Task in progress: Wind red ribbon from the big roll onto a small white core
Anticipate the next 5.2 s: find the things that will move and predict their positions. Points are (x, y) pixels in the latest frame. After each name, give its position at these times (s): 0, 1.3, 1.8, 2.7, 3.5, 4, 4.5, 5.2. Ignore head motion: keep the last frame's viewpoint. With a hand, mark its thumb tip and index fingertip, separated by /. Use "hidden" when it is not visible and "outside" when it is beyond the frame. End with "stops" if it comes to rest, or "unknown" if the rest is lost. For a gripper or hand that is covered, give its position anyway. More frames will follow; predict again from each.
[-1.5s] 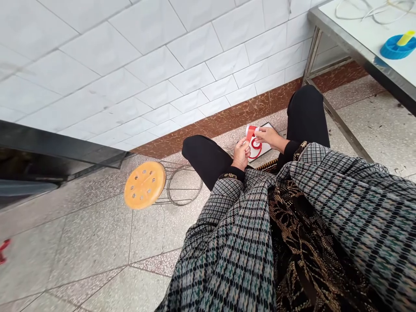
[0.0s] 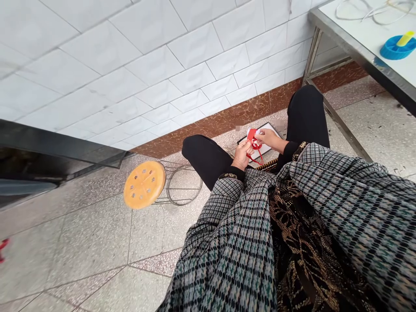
left hand: (252, 138)/(250, 146) (253, 139)/(253, 146) (253, 141)/(250, 134) (250, 137)/(247, 144) stops
right hand: (252, 131)/(252, 132) (255, 128)/(253, 137) (256, 131)/(253, 142) (252, 137)/(254, 135) (253, 134)/(256, 136) (253, 135)/(254, 138) stops

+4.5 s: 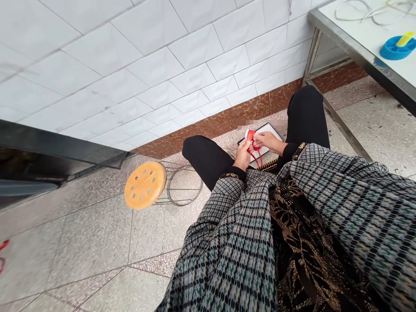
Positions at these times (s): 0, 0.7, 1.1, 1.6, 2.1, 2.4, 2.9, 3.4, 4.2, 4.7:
small white core wound with red ribbon: (251, 135) (250, 136) (251, 136) (251, 134) (252, 135) (253, 140) (245, 134) (248, 133) (253, 121) (254, 122)
left hand: (252, 137)/(250, 145) (250, 137)/(249, 146) (250, 137)/(249, 146) (249, 138)/(248, 140) (249, 140)/(248, 135) (250, 146)/(253, 134) (244, 134)/(245, 139) (245, 133)/(246, 140) (245, 128)/(244, 135) (243, 125)/(242, 129)
right hand: (253, 135)/(255, 138) (253, 135)/(253, 139) (253, 134)/(253, 139) (256, 130)/(250, 135) (257, 131)/(251, 138) (254, 134)/(253, 144) (251, 134)/(251, 139) (250, 135)/(254, 133) (255, 129)/(257, 118) (258, 130)/(255, 117)

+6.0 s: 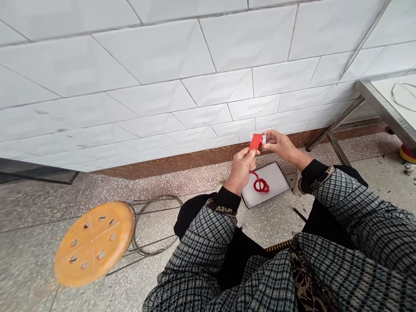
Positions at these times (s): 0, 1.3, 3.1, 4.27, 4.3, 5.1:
small white core wound with red ribbon: (258, 140) (261, 141) (263, 145) (257, 149) (256, 148) (259, 144)
right hand: (261, 148)/(262, 136) (264, 136)/(263, 142) (268, 140)/(264, 145) (265, 143)/(262, 152) (263, 146)/(262, 148) (263, 152)/(262, 139)

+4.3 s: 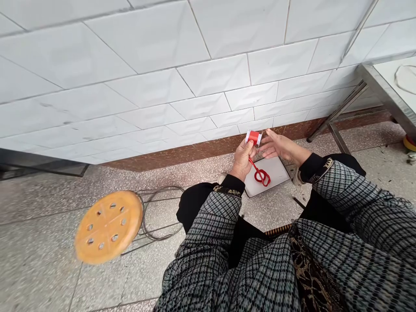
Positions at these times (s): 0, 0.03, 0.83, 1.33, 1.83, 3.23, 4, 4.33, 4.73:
small white core wound with red ribbon: (254, 138) (253, 137) (256, 133) (258, 131) (261, 134) (254, 137) (262, 131) stops
left hand: (254, 140)/(252, 146) (254, 139)/(251, 145) (256, 138)/(259, 146) (256, 139)/(261, 147) (257, 142)/(258, 146) (253, 139)/(253, 152) (259, 139)/(258, 147) (255, 139)/(256, 145) (261, 141)/(261, 147)
right hand: (262, 132)/(260, 141) (260, 135)/(260, 138) (261, 141)/(259, 129) (259, 132)/(260, 136) (266, 130)/(264, 133) (257, 145)/(259, 136) (265, 127)/(266, 134) stops

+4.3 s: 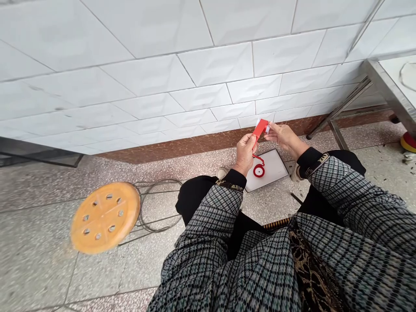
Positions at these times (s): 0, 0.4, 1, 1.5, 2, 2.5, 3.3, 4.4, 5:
small white core wound with red ribbon: (263, 126) (263, 128) (260, 134) (256, 130) (260, 129) (258, 131) (258, 135) (213, 126) (223, 140)
left hand: (256, 132)/(257, 139) (261, 135)/(261, 141) (261, 139)/(259, 137) (255, 131)/(257, 142) (260, 133)/(261, 140) (260, 134)/(259, 142) (260, 138)/(258, 130) (214, 128)/(210, 137) (226, 142)/(220, 143)
right hand: (267, 121)/(267, 128) (268, 122)/(266, 127) (263, 125)/(261, 142) (259, 138)/(259, 130) (260, 129)/(262, 128) (259, 127)/(262, 131) (261, 126)/(259, 138) (278, 174)/(279, 172) (275, 175)/(277, 173)

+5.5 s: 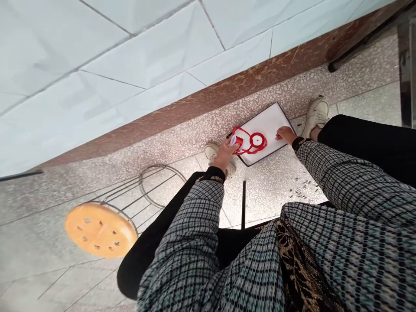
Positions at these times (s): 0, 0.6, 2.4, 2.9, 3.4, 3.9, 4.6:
small white core wound with red ribbon: (237, 142) (242, 141) (241, 140) (239, 136) (236, 131) (236, 128) (239, 126)
big red ribbon roll: (257, 140) (257, 140) (247, 134) (245, 131) stops
right hand: (276, 133)/(275, 133) (280, 130)/(278, 130) (254, 145)/(254, 145) (255, 134)/(255, 134) (253, 133)/(252, 133) (255, 125)/(254, 127) (254, 126)/(252, 128)

